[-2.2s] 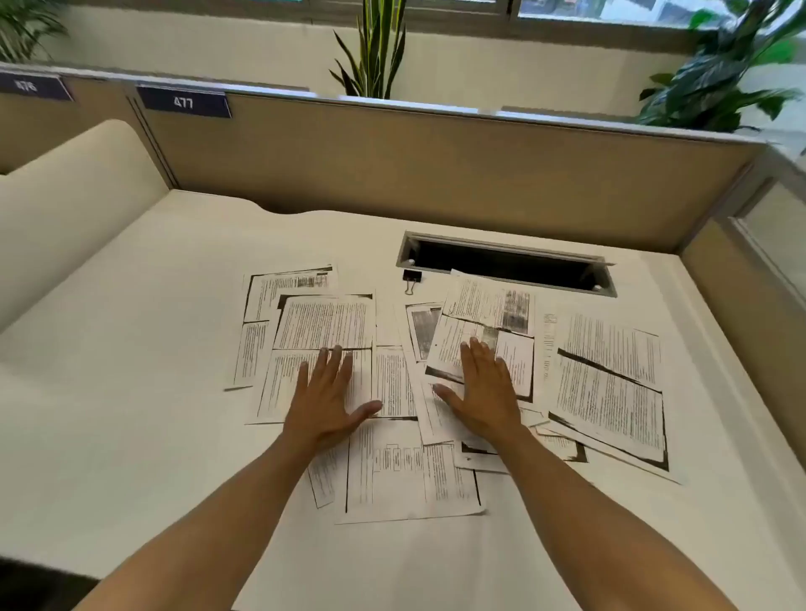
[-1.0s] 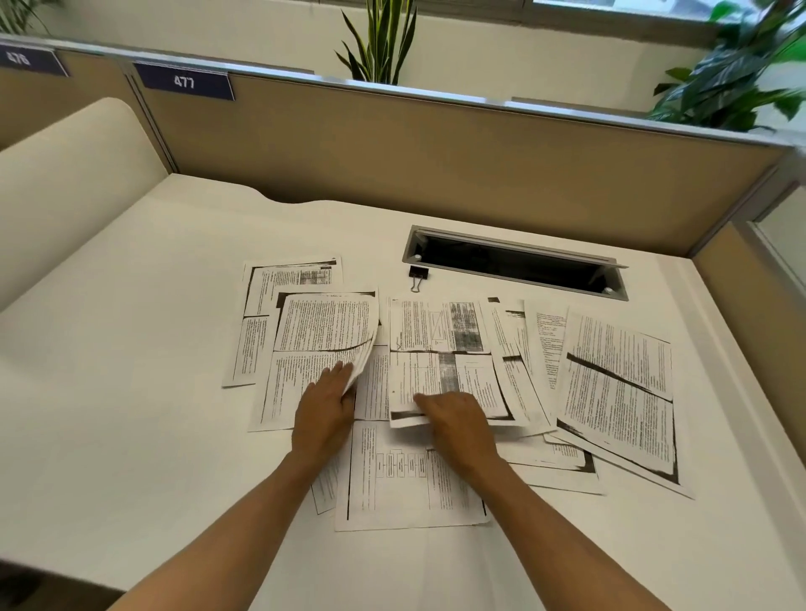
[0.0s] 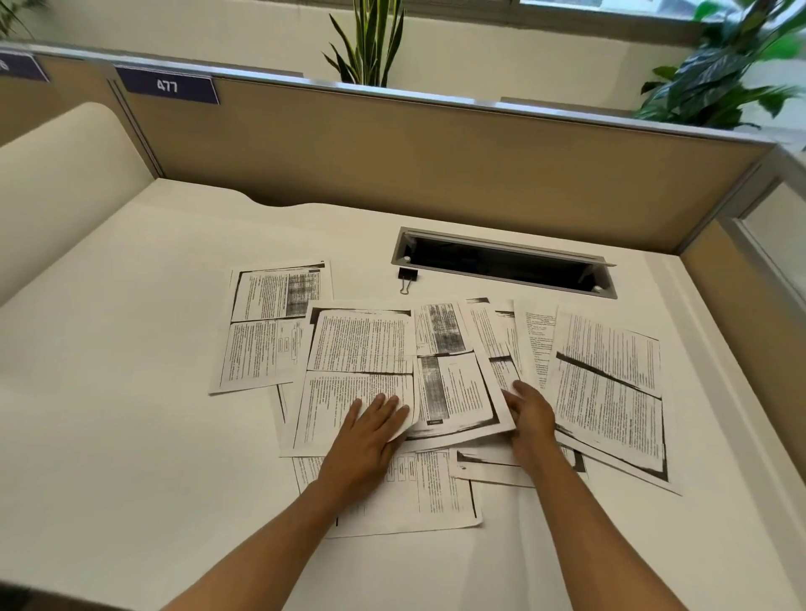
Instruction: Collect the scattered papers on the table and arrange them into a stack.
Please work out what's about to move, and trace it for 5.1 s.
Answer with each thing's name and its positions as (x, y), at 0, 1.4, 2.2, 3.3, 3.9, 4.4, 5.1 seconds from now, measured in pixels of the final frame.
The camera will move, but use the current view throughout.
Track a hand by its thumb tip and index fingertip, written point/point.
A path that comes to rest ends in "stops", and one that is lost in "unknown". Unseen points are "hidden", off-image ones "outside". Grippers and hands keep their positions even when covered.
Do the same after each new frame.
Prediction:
stack of printed papers: (447, 372) (433, 380) (430, 382) (430, 380) (492, 352) (486, 372) (448, 392)
printed text sheet: (355, 375) (427, 382) (426, 383) (428, 382) hidden hidden hidden
printed sheet with dark table: (268, 324) (302, 326) (347, 329) (333, 205) (434, 289) (440, 334) (455, 399)
printed text sheet: (300, 464) (300, 464) (300, 464) (322, 352) (443, 422) (434, 444) hidden
left hand: (401, 432)/(403, 404) (293, 373)/(227, 352) (331, 382)/(277, 340) (303, 230)/(280, 223) (368, 333)/(356, 324) (367, 338)/(374, 338) (375, 403)/(380, 423)
right hand: (514, 385)/(507, 383) (479, 397)/(487, 388) (469, 403)/(491, 387) (472, 403)/(492, 388) (490, 402)/(491, 405) (467, 415)/(490, 394) (486, 391)/(494, 383)

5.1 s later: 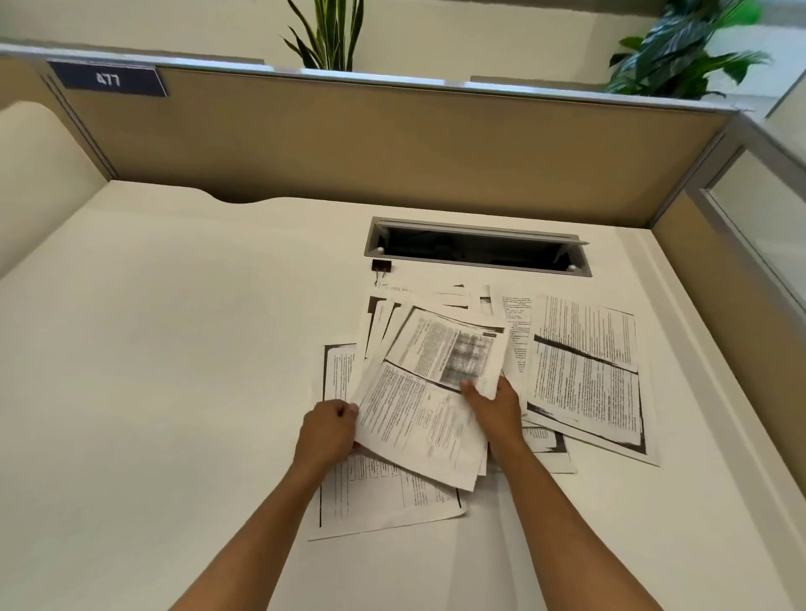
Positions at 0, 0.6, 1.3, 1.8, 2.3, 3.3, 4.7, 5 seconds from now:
stack of printed papers: (426, 384) (470, 398) (464, 409) (471, 408) (465, 407) (442, 402) (422, 322) (420, 326)
printed sheet with dark table: (428, 393) (480, 404) (470, 415) (478, 417) (473, 413) hidden hidden hidden
printed sheet with flowchart: (371, 479) (371, 446) (386, 450) (398, 465) (342, 423) (437, 517) hidden hidden
printed sheet with picture and diagram: hidden (390, 334) (390, 334) (395, 342) (356, 293) (443, 405) (422, 322) (420, 327)
left hand: (352, 401)/(359, 422) (357, 419)/(316, 387) (371, 379)/(352, 373) (386, 359)/(356, 356) (316, 275)/(302, 259) (396, 389)/(388, 364) (385, 315)/(360, 285) (378, 315)/(352, 291)
right hand: (463, 380)/(472, 371) (505, 401)/(516, 386) (500, 414)/(509, 399) (513, 416)/(517, 402) (507, 406)/(511, 385) (480, 405)/(483, 385) (461, 339)/(472, 311) (459, 340)/(476, 308)

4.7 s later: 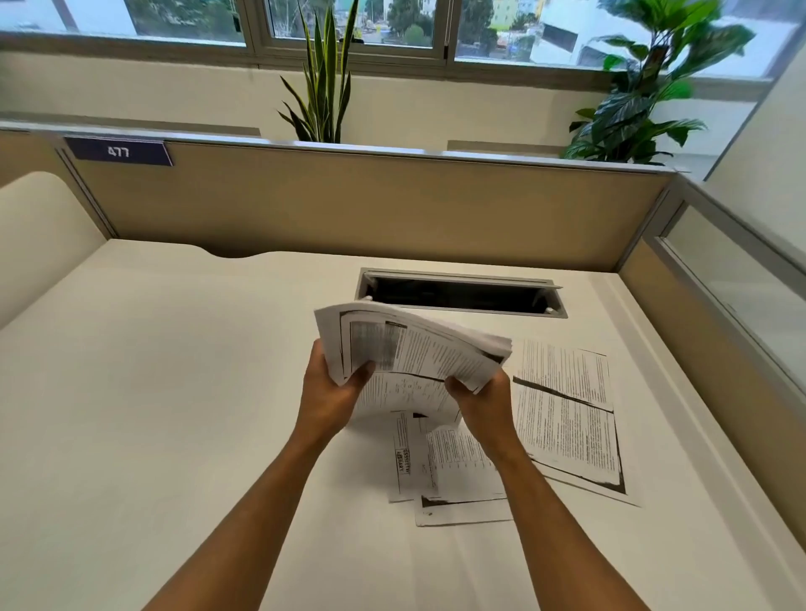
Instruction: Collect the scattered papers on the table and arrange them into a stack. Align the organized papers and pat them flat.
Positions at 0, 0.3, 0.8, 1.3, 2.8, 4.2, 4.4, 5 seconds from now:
stack of printed papers: (409, 365) (408, 370) (384, 377) (364, 436) (362, 440) (369, 440) stops
printed sheet with picture and diagram: (409, 365) (407, 370) (384, 377) (364, 436) hidden hidden hidden hidden
printed sheet with black stripe: (567, 413) (567, 413) (567, 413) (565, 408) (368, 427) stops
printed sheet with list and black corners: (460, 454) (460, 454) (460, 454) (460, 454) (460, 454) (470, 417) (473, 416) (472, 347)
left hand: (375, 359)/(350, 332) (368, 360)/(344, 338) (347, 369)/(334, 350) (322, 424)/(310, 411) (340, 429)/(324, 412) stops
right hand: (447, 381)/(456, 353) (445, 381)/(460, 351) (465, 411)/(500, 378) (479, 449)/(517, 409) (399, 446)/(419, 421) (480, 441)/(524, 414) (485, 437)/(516, 426) (498, 366)/(502, 354)

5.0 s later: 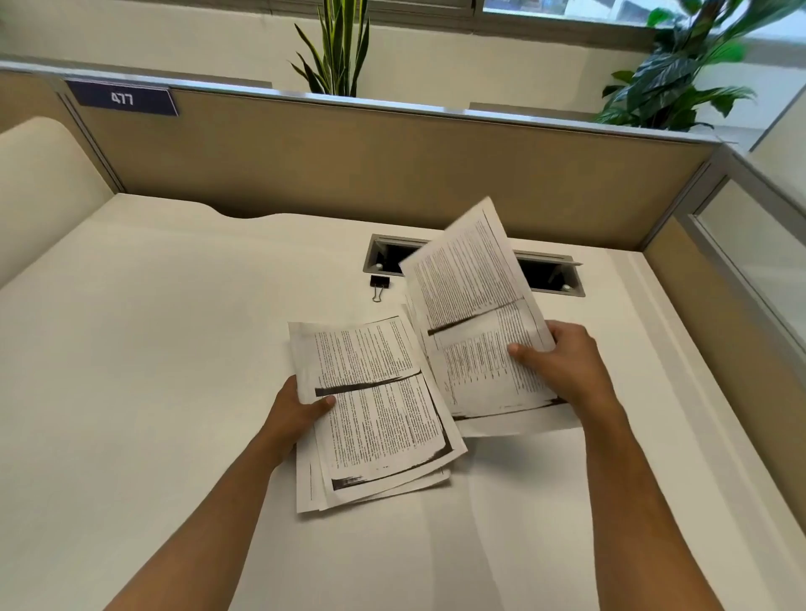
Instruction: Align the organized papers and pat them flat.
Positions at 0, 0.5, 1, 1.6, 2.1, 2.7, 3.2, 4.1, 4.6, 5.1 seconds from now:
stack of printed papers: (374, 408) (372, 436) (378, 412) (374, 407) (406, 387) (435, 338) (433, 341) (434, 334) (432, 341) (423, 341)
printed sheet with black stripe: (378, 397) (379, 436) hidden hidden hidden hidden hidden hidden hidden hidden
printed sheet with list and black corners: (485, 321) (445, 257) (397, 379) (377, 390) (415, 377) (440, 342) (439, 348) (437, 347) (441, 361) (436, 362)
left hand: (338, 397)/(325, 378) (342, 400)/(338, 380) (330, 384)/(330, 373) (346, 403)/(328, 373) (368, 392)/(359, 351) (393, 328)/(370, 283) (387, 337)/(363, 299) (381, 322)/(368, 301) (384, 343)/(385, 324) (392, 372)/(380, 348)
right hand: (511, 342)/(516, 330) (484, 321)/(477, 306) (433, 403)/(444, 385) (416, 423)/(417, 403) (454, 387)/(458, 360) (481, 351)/(503, 305) (481, 361)/(500, 328) (475, 351)/(497, 325) (478, 381)/(491, 357) (473, 411)/(488, 381)

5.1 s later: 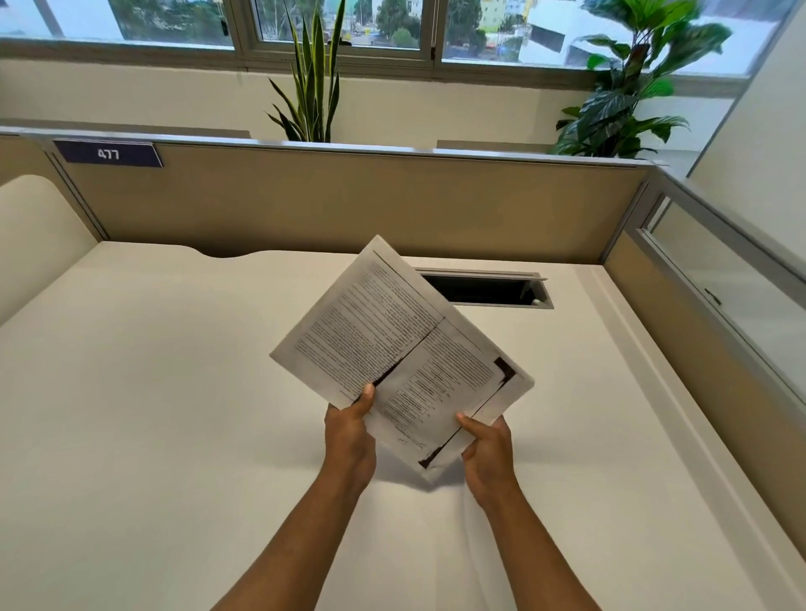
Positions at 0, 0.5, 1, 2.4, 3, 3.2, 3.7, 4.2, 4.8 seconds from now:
stack of printed papers: (403, 357) (416, 409) (415, 354) (423, 368) (394, 349) (390, 336) (413, 327) (417, 337) (412, 368)
printed sheet with list and black corners: (403, 357) (416, 409) (415, 354) (423, 368) (394, 349) (390, 336) (413, 327) (417, 337) (412, 368)
left hand: (376, 387)/(364, 367) (325, 404)/(327, 387) (335, 350)/(325, 329) (327, 372)/(325, 368) (361, 362)/(351, 343) (357, 348)/(353, 332) (364, 325)/(363, 306) (371, 349)/(364, 330) (375, 358)/(367, 340)
right hand: (455, 419)/(467, 390) (482, 429)/(479, 403) (483, 370)/(493, 345) (489, 393)/(494, 374) (438, 411)/(450, 388) (448, 398)/(487, 385) (463, 333)/(470, 309) (458, 352)/(464, 336) (459, 368)/(456, 351)

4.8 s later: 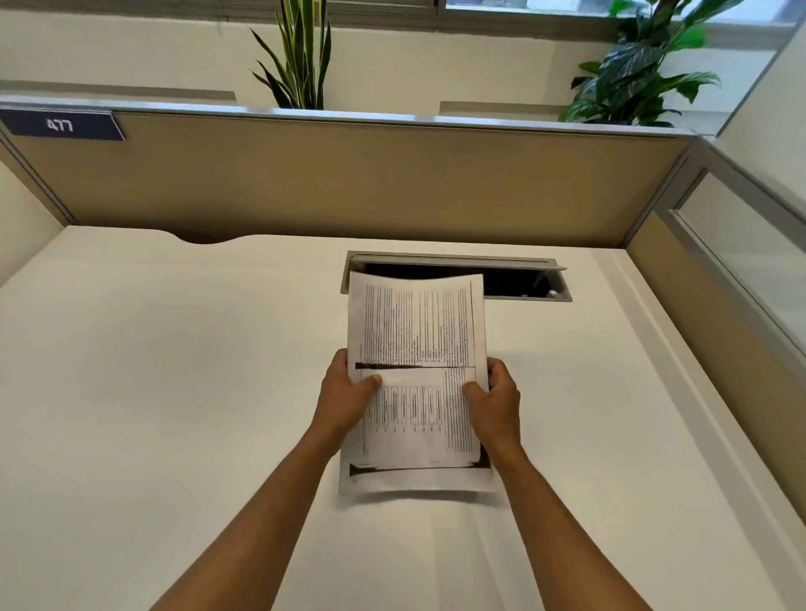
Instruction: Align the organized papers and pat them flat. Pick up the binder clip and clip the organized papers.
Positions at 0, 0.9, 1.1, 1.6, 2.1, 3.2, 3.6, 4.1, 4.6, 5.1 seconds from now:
black binder clip: hidden (360, 305) (360, 305) (360, 305) (350, 303) (409, 378) (411, 398) (424, 395) (427, 397) (414, 409)
stack of printed papers: (417, 382) (412, 421) stops
printed sheet with list and black corners: (417, 382) (412, 421) stops
left hand: (374, 372)/(365, 351) (376, 406)/(356, 375) (377, 405)/(359, 381) (377, 322)/(358, 303) (357, 311)/(364, 306) (410, 382)/(419, 369) (412, 406)/(431, 390) (405, 412)/(409, 415) (407, 427)/(410, 423) (399, 439)/(406, 434)
right hand: (471, 383)/(468, 363) (447, 403)/(454, 372) (428, 396)/(435, 373) (429, 397)/(435, 377) (428, 398)/(435, 377) (418, 378)/(412, 364) (413, 399)/(409, 387) (423, 395)/(423, 389) (428, 391)/(424, 391) (418, 399)/(416, 407)

